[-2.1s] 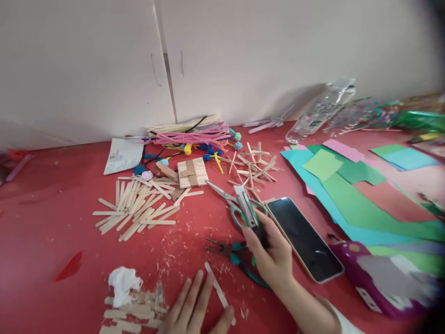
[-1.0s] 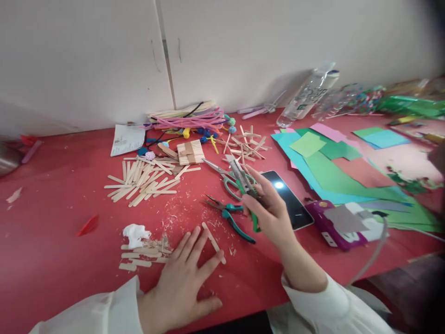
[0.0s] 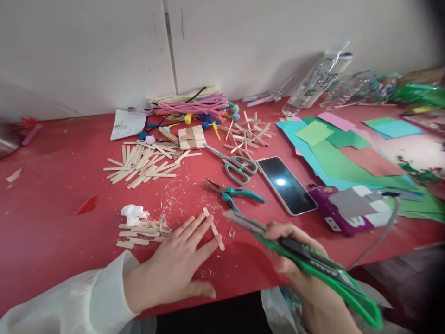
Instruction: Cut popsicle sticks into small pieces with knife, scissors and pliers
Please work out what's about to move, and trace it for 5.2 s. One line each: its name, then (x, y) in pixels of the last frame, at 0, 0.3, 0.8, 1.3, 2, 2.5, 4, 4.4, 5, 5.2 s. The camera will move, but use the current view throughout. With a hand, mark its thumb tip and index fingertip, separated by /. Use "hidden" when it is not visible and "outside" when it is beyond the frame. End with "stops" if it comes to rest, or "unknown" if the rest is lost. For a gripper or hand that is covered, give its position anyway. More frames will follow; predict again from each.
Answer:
green and black utility knife: (302, 260) (284, 275) (258, 270) (264, 274) (256, 272) hidden (230, 260) (231, 259) (233, 257) (230, 254)
wooden popsicle stick: (214, 229) (215, 239) (217, 240) stops
left hand: (218, 299)/(220, 238) (202, 311)/(222, 249) (202, 313)/(223, 248) (202, 312)/(225, 249) (203, 312)/(225, 251) (200, 315)/(225, 251) (203, 309)/(222, 255) (205, 303)/(224, 253) (204, 308)/(226, 252) (202, 311)/(225, 253)
right hand: (273, 260)/(267, 238) (259, 260)/(254, 248) (253, 265)/(242, 260) (253, 262)/(245, 254) (246, 261)/(239, 257) unknown

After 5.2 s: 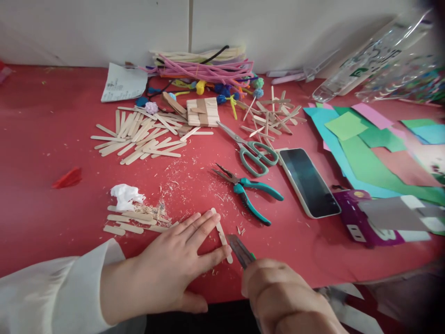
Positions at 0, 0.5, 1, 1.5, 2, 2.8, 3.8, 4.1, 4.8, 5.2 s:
green and black utility knife: (249, 265) (274, 280) (280, 284) (273, 283) (281, 279) (270, 275) (273, 280) (258, 271) (273, 274) (261, 281)
wooden popsicle stick: (222, 236) (223, 237) (221, 236) (222, 236) (221, 237) (219, 229) stops
left hand: (197, 308)/(228, 250) (197, 309)/(228, 251) (196, 307)/(231, 249) (198, 306)/(228, 249) (200, 305)/(226, 251) (196, 314)/(224, 241) stops
right hand: outside (260, 276)/(260, 268) (265, 268)/(250, 257) (263, 268)/(246, 260) (254, 255)/(247, 253) (251, 254)/(240, 248) (256, 262)/(240, 246) (255, 261)/(234, 254) (243, 252)/(239, 243) (251, 264)/(236, 257)

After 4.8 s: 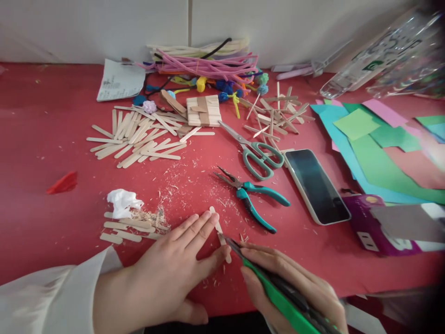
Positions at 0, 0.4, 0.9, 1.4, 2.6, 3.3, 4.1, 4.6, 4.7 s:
green and black utility knife: (281, 293) (268, 299) (260, 293) (276, 296) (265, 302) (256, 304) (309, 302) (284, 301) (279, 298)
left hand: (198, 322)/(229, 245) (198, 325)/(229, 247) (198, 326)/(228, 248) (205, 317)/(229, 247) (203, 322)/(230, 246) (200, 324)/(227, 246) (204, 323)/(228, 243) (197, 322)/(229, 245) (197, 322)/(228, 245)
right hand: (248, 265)/(243, 256) (256, 278)/(239, 271) (256, 279)/(238, 267) (245, 269)/(238, 260) (269, 293)/(231, 269) (264, 293)/(225, 267) (251, 258)/(247, 249) (254, 267)/(246, 248) (255, 271)/(243, 255)

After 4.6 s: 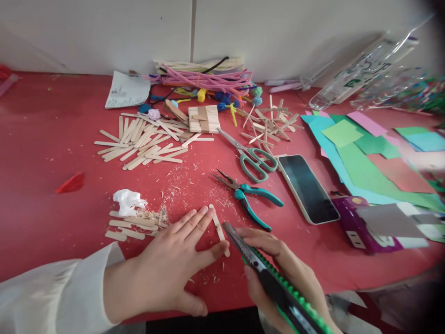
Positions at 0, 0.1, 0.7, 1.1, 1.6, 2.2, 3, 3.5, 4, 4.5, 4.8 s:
green and black utility knife: (278, 288) (273, 286) (272, 285) (272, 285) (283, 273) (281, 284) (282, 287) (273, 290) (271, 286) (297, 278) (284, 284)
right hand: (251, 261)/(243, 241) (252, 264)/(241, 248) (256, 271)/(240, 257) (258, 273)/(241, 257) (251, 249)/(234, 243) (259, 261)/(241, 247) (242, 255)/(244, 251) (257, 265)/(241, 258) (253, 265)/(239, 253) (244, 243)/(247, 244) (255, 254)/(249, 245)

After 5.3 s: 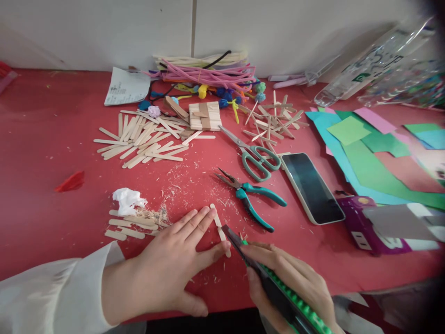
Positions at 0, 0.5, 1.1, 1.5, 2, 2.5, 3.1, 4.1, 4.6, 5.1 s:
green and black utility knife: (278, 289) (286, 282) (305, 270) (291, 288) (278, 285) (297, 266) (305, 280) (287, 283) (299, 241) (313, 273)
left hand: (198, 318)/(229, 243) (201, 317)/(229, 241) (204, 317)/(228, 244) (205, 317)/(232, 242) (200, 317)/(229, 243) (197, 318)/(227, 247) (204, 319)/(230, 245) (199, 315)/(229, 243) (210, 317)/(231, 246) (199, 295)/(221, 248)
right hand: (257, 266)/(241, 254) (252, 252)/(232, 249) (251, 245)/(249, 239) (252, 255)/(244, 243) (252, 256)/(238, 243) (242, 232)/(234, 231) (253, 246)/(247, 241) (240, 245)/(235, 245) (254, 224)/(249, 222) (263, 236)/(258, 231)

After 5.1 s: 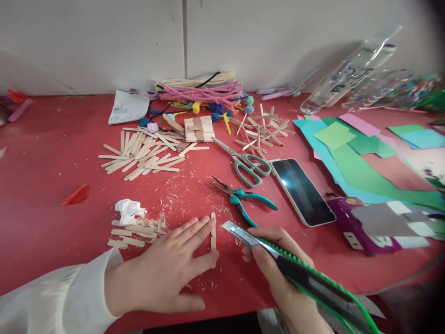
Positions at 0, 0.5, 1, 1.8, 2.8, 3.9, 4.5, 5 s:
green and black utility knife: (299, 272) (295, 276) (286, 277) (287, 277) (277, 284) (276, 285) (278, 277) (275, 286)
left hand: (198, 302)/(218, 254) (207, 261)/(213, 248) (197, 236)/(204, 236) (210, 321)/(226, 245) (208, 319)/(225, 247) (210, 316)/(226, 248) (203, 313)/(224, 248) (206, 316)/(224, 247)
right hand: (254, 239)/(250, 235) (251, 242)/(249, 237) (243, 247)/(238, 244) (247, 248)/(242, 246) (242, 250)/(236, 255) (244, 256)/(235, 250) (236, 246)/(228, 251) (245, 263)/(229, 245)

